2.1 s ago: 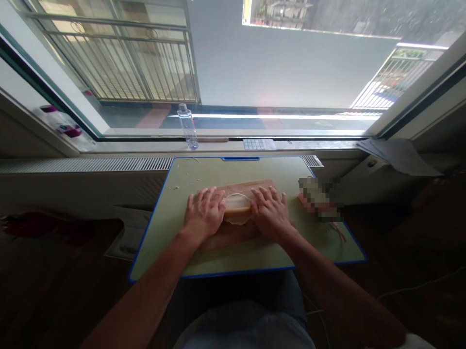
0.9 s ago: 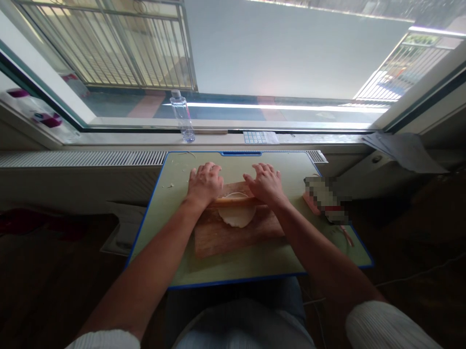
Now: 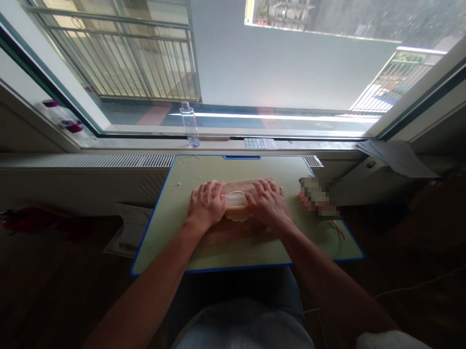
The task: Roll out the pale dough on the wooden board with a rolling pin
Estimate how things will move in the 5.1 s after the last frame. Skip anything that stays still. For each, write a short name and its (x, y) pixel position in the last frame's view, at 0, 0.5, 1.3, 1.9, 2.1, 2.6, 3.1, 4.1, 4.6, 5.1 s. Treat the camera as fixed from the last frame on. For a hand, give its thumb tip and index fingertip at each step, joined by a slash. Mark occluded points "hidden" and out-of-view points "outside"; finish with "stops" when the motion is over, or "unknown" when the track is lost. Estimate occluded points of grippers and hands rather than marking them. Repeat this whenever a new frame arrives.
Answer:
wooden rolling pin: (237, 209) (235, 209) (236, 198) (235, 201) (235, 207) (236, 218) (236, 203) (237, 213) (237, 198) (237, 195)
left hand: (223, 195)/(225, 184) (222, 195)/(221, 186) (219, 174)/(216, 173) (221, 182)/(219, 178) (221, 192)/(219, 184) (222, 210)/(222, 198) (225, 185)/(223, 177) (225, 199)/(225, 190) (225, 180)/(225, 176) (224, 174)/(222, 174)
right hand: (249, 192)/(253, 182) (247, 191)/(250, 184) (245, 172)/(250, 166) (245, 180)/(250, 174) (246, 189)/(250, 180) (251, 208)/(251, 197) (246, 186)/(253, 177) (252, 200)/(253, 191) (248, 182)/(252, 175) (250, 176)/(254, 171)

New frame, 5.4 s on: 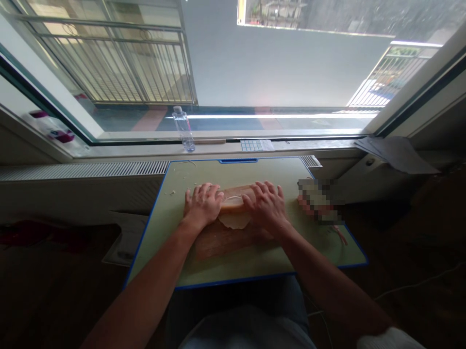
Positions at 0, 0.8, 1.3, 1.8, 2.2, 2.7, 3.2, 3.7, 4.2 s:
wooden rolling pin: (233, 209) (232, 212) (230, 199) (230, 194) (232, 201) (237, 218) (233, 215) (233, 201) (226, 188)
flat round of pale dough: (234, 213) (234, 213) (234, 213) (234, 213) (234, 213) (234, 213) (234, 213) (233, 211) (226, 200)
wooden cutting board: (236, 220) (236, 220) (236, 220) (236, 220) (236, 220) (236, 220) (236, 220) (235, 220) (229, 207)
left hand: (221, 193)/(220, 188) (221, 203)/(220, 194) (218, 187)/(218, 182) (217, 179)/(215, 177) (221, 190)/(219, 184) (224, 214)/(222, 197) (230, 212)/(227, 195) (230, 203)/(225, 190) (217, 193)/(214, 187)
right hand: (245, 195)/(249, 186) (239, 203)/(246, 191) (236, 184)/(242, 177) (233, 179)/(241, 171) (241, 189)/(244, 186) (248, 218)/(254, 199) (244, 218)/(247, 206) (246, 208)/(249, 203) (239, 194)/(242, 191)

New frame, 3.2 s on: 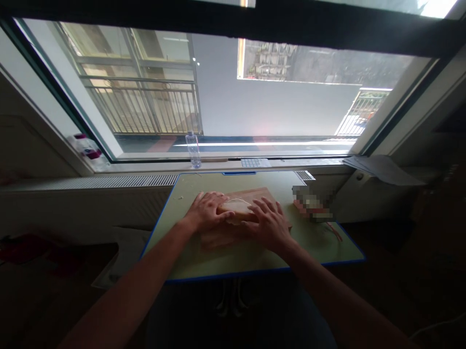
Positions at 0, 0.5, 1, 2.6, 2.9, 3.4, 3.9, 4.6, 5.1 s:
wooden rolling pin: (234, 216) (235, 205) (228, 194) (227, 198) (227, 200) (229, 202) (231, 203) (231, 207) (232, 210)
flat round of pale dough: (236, 210) (235, 211) (229, 202) stops
wooden cutting board: (238, 217) (237, 219) (231, 208) stops
left hand: (232, 212)/(229, 200) (232, 205)/(227, 196) (221, 197)/(218, 193) (221, 181)/(219, 181) (221, 184)/(219, 182) (222, 188)/(222, 185) (222, 190)/(222, 186) (222, 195)/(222, 190) (221, 199)/(221, 193)
right hand: (245, 218)/(247, 208) (247, 210)/(249, 206) (240, 199)/(243, 197) (236, 181)/(242, 177) (236, 182)/(243, 177) (238, 186)/(241, 180) (240, 188)/(244, 181) (242, 196)/(246, 187) (242, 199)/(248, 192)

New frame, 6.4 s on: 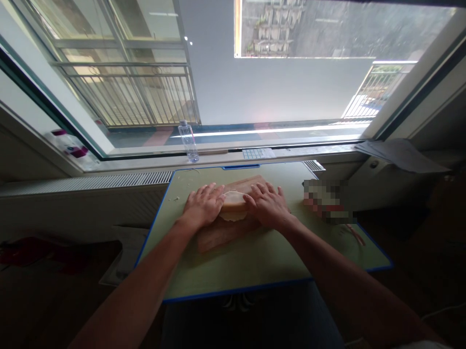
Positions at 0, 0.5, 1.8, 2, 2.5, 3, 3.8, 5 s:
wooden rolling pin: (234, 207) (233, 199) (232, 194) (232, 195) (231, 198) (231, 198) (231, 200) (232, 204)
left hand: (222, 196)/(222, 186) (224, 183)/(222, 178) (221, 172)/(219, 174) (221, 173)/(219, 175) (220, 177)/(219, 179) (219, 180)/(219, 182) (220, 183)/(219, 184) (220, 190)/(221, 186)
right hand: (245, 195)/(250, 186) (241, 181)/(245, 176) (242, 173)/(249, 169) (243, 173)/(249, 170) (243, 177)/(248, 172) (244, 180)/(246, 174) (244, 184)/(246, 176) (245, 191)/(246, 181)

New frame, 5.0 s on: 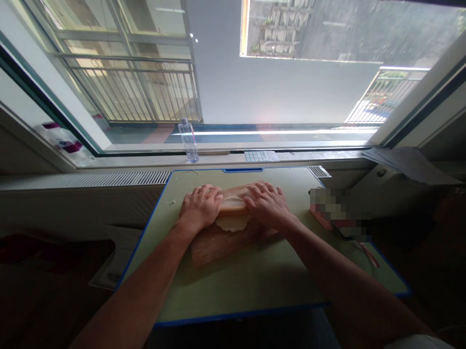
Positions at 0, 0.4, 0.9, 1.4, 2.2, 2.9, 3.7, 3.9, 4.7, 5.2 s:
wooden rolling pin: (232, 211) (234, 213) (234, 217) (234, 223) (235, 225) (232, 206) (231, 198) (231, 197) (232, 202) (232, 202)
left hand: (220, 196)/(220, 190) (220, 198)/(219, 191) (219, 204)/(218, 196) (219, 212)/(220, 199) (218, 219)/(218, 203) (222, 192)/(219, 184) (220, 176)/(218, 175) (219, 172)/(217, 173) (218, 184)/(217, 184) (216, 183)/(216, 184)
right hand: (246, 198)/(247, 186) (247, 200)/(248, 190) (247, 206)/(250, 194) (248, 214)/(253, 198) (250, 220)/(254, 204) (241, 192)/(243, 188) (240, 179)/(250, 171) (242, 176)/(251, 170) (244, 183)/(249, 177) (242, 184)/(249, 176)

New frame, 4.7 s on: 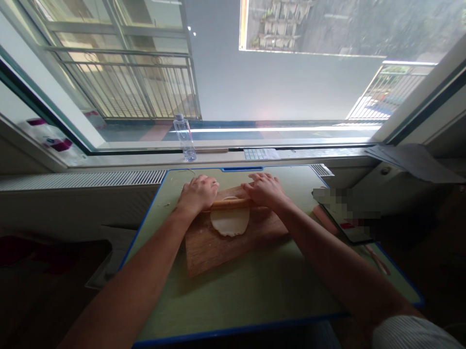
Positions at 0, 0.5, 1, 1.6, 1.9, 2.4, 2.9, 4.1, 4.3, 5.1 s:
wooden rolling pin: (231, 204) (230, 203) (229, 204) (230, 208) (230, 208) (230, 210) (231, 213) (230, 218) (229, 221) (231, 228)
left hand: (216, 184)/(215, 184) (214, 184)/(214, 184) (215, 185)/(214, 185) (215, 189)/(215, 187) (215, 191)/(216, 187) (216, 194)/(216, 189) (216, 198)/(216, 192) (214, 207)/(215, 198) (214, 210)/(215, 200) (217, 236)/(216, 215)
right hand: (243, 183)/(248, 176) (241, 184)/(248, 176) (242, 187)/(244, 180) (244, 190)/(245, 181) (243, 191)/(245, 182) (244, 194)/(245, 184) (245, 198)/(246, 188) (241, 210)/(238, 197) (238, 213)/(236, 197) (247, 242)/(235, 200)

